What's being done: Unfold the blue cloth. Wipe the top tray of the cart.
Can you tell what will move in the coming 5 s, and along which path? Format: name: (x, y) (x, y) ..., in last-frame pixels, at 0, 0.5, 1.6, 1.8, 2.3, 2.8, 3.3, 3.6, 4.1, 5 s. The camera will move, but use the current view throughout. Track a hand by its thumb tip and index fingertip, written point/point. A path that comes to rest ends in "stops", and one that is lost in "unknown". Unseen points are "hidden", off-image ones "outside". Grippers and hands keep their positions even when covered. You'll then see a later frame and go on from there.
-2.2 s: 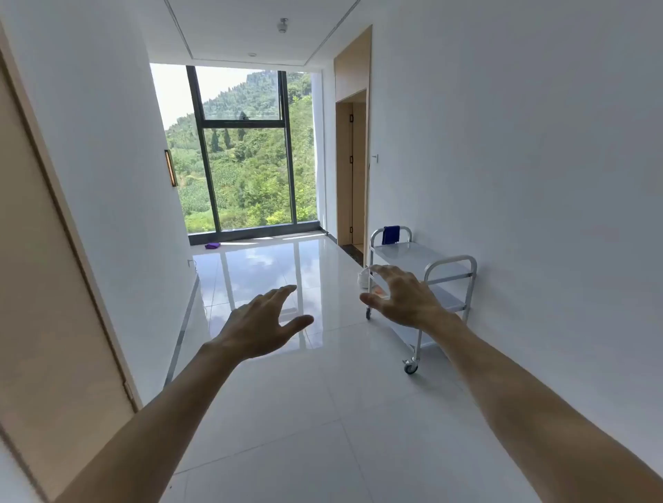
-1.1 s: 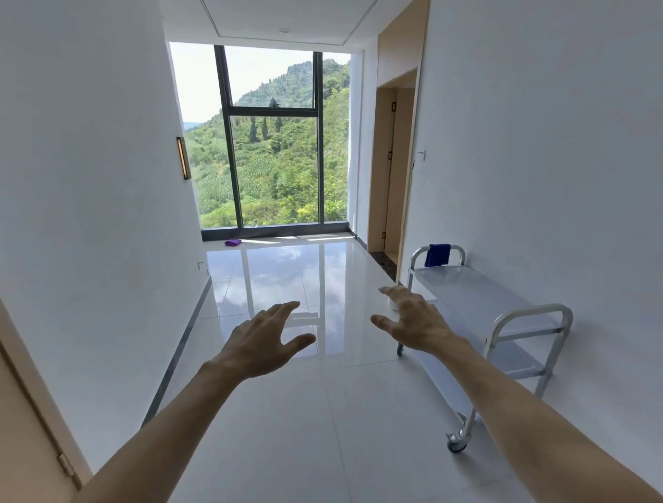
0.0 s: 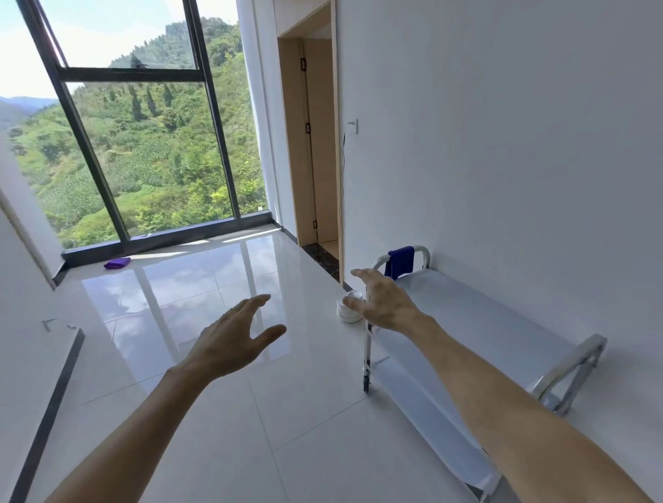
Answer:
blue cloth: (400, 262) (400, 262) (400, 262) (400, 262) (402, 261) (394, 265) (397, 252) (402, 264) (414, 283) (436, 295)
left hand: (283, 329)/(269, 294) (311, 260)/(305, 247) (379, 221)/(378, 219) (384, 229)/(383, 229) (397, 251)/(394, 250) (386, 252)/(388, 250) (384, 241)/(388, 238) (397, 241)/(403, 238) (405, 241)/(410, 241) (409, 252)/(419, 251)
right hand: (345, 297)/(353, 269) (350, 254)/(358, 240) (401, 227)/(406, 224) (408, 233)/(412, 232) (418, 247)/(423, 249) (401, 246)/(410, 245) (403, 240)/(404, 241) (414, 238)/(416, 243) (420, 266)/(423, 269) (419, 276)/(429, 275)

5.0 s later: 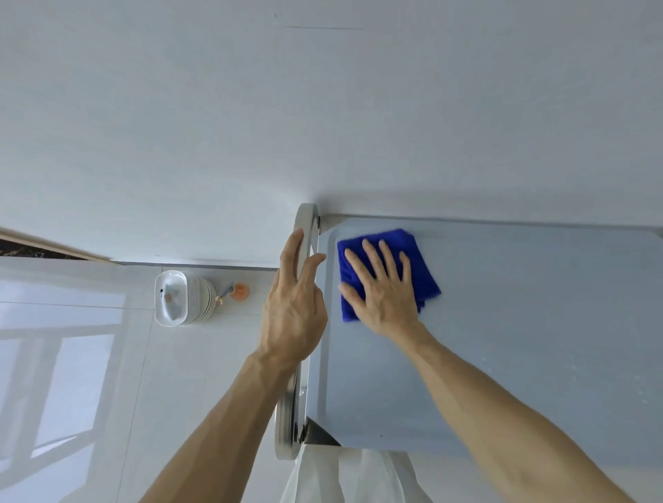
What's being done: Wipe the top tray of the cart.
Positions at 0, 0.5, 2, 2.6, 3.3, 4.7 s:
blue cloth: (385, 273) (369, 340) (453, 417) (503, 416) (455, 401) (483, 264)
left hand: (305, 286)/(324, 256) (307, 288)/(324, 261) (301, 290)/(313, 259) (390, 350)/(384, 317) (384, 348)/(379, 317) (384, 348)/(381, 316)
right hand: (346, 285)/(353, 253) (331, 369)/(324, 331) (420, 423)/(424, 389) (461, 414)/(480, 377) (417, 420)/(417, 379) (449, 273)/(454, 243)

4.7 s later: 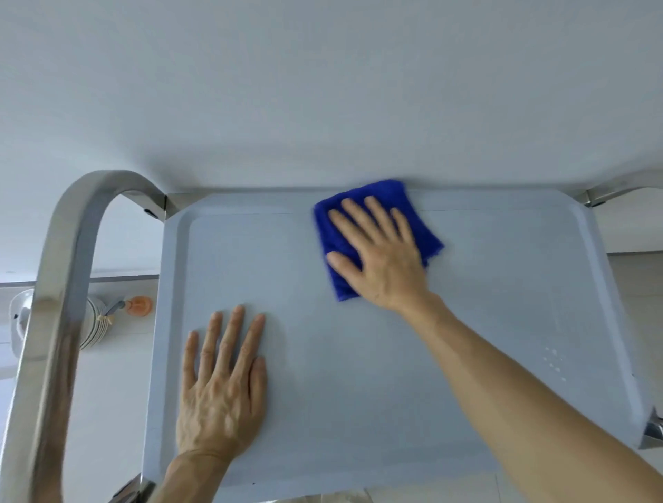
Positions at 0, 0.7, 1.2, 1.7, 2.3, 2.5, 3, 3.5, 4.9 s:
blue cloth: (375, 238) (370, 287) (496, 338) (494, 337) (491, 357) (502, 412) (500, 428) (480, 332) (543, 276)
left hand: (254, 360)/(252, 317) (255, 360)/(253, 318) (256, 358)/(252, 316) (385, 345)/(382, 307) stops
right hand: (337, 253)/(342, 214) (335, 305)/(336, 265) (449, 342)/(466, 299) (448, 339)/(465, 298) (441, 351)/(456, 306) (450, 422)/(451, 367) (445, 445)/(452, 391) (432, 335)/(441, 291) (502, 276)/(508, 240)

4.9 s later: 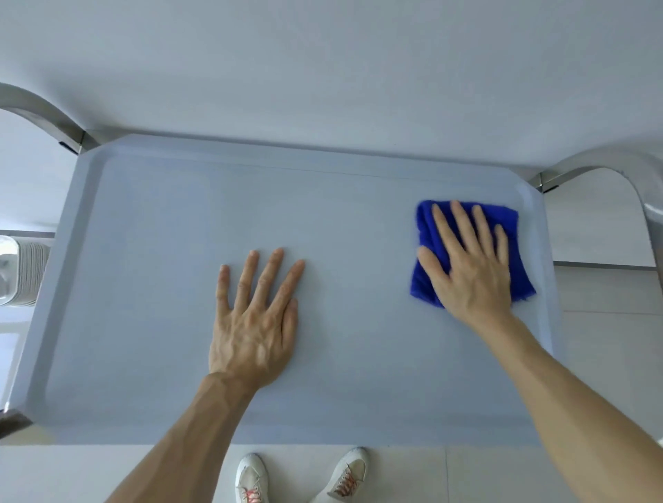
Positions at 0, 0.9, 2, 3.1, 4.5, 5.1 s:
blue cloth: (469, 253) (466, 346) (519, 228) (546, 344) (529, 357) (535, 321)
left hand: (288, 301)/(294, 262) (384, 277)/(389, 240) (387, 275)/(385, 241) stops
right hand: (427, 249)/(441, 213) (416, 338)/(436, 294) (479, 220)/(493, 188) (503, 329)/(525, 293) (476, 339)/(512, 301) (518, 294)/(542, 276)

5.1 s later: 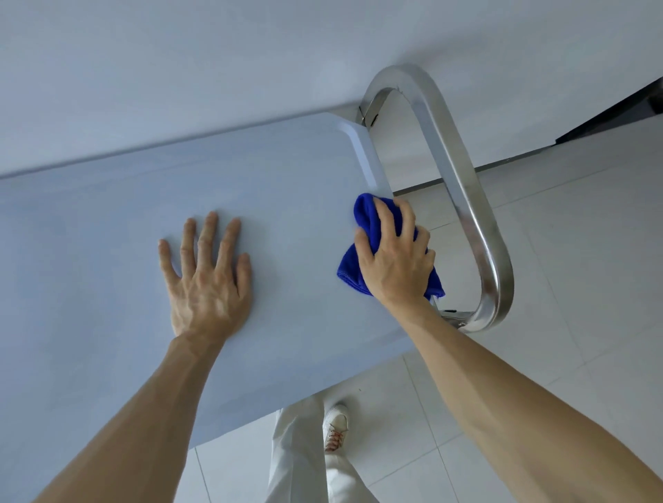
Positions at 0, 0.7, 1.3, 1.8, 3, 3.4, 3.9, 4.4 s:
blue cloth: (385, 249) (407, 302) (485, 238) (481, 239) (495, 301) (461, 204) (406, 103) (391, 103)
left hand: (239, 258)/(228, 224) (253, 259)/(245, 231) (346, 265)/(370, 255) (432, 190)/(447, 164) (414, 180)/(475, 139) (402, 175)/(425, 162) (370, 187)/(395, 175) (338, 214)/(371, 194)
right hand: (364, 231)/(381, 207) (424, 281)/(407, 249) (463, 242)/(510, 205) (461, 260)/(500, 210) (469, 314)/(489, 277) (450, 205)/(478, 150) (399, 106)/(423, 63) (393, 84)/(394, 80)

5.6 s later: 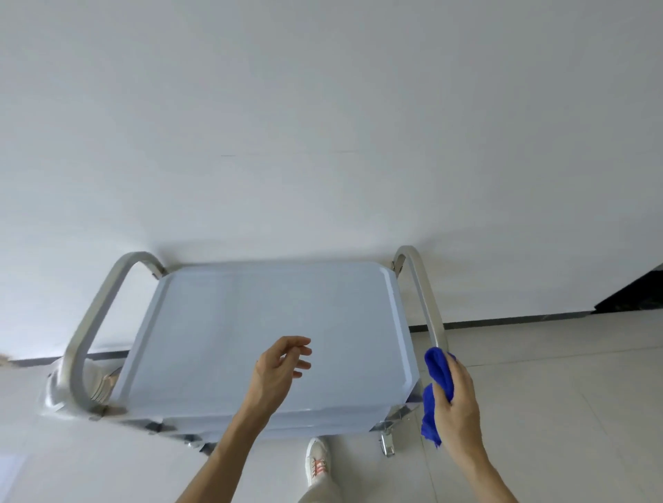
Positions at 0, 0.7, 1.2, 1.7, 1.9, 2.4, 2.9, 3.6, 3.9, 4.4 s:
blue cloth: (437, 392) (242, 402) (98, 356) (73, 328) (91, 311) (104, 265) (129, 269) (92, 303) (72, 327) (71, 394)
left hand: (293, 352)/(308, 344) (98, 433)/(116, 417) outside/(7, 380) (45, 363)/(60, 350) (58, 352)/(67, 345) (60, 360)/(63, 355) (58, 357)/(62, 354) (56, 355)/(64, 357) (21, 318)/(30, 322) (34, 328)/(48, 325)
right hand: (440, 386)/(441, 352) (240, 381)/(233, 355) (101, 336)/(90, 314) (58, 328)/(58, 305) (78, 313)/(77, 292) (94, 279)/(98, 255) (120, 256)/(124, 252) (80, 306)/(87, 280) (59, 346)/(67, 309) (74, 435)/(53, 377)

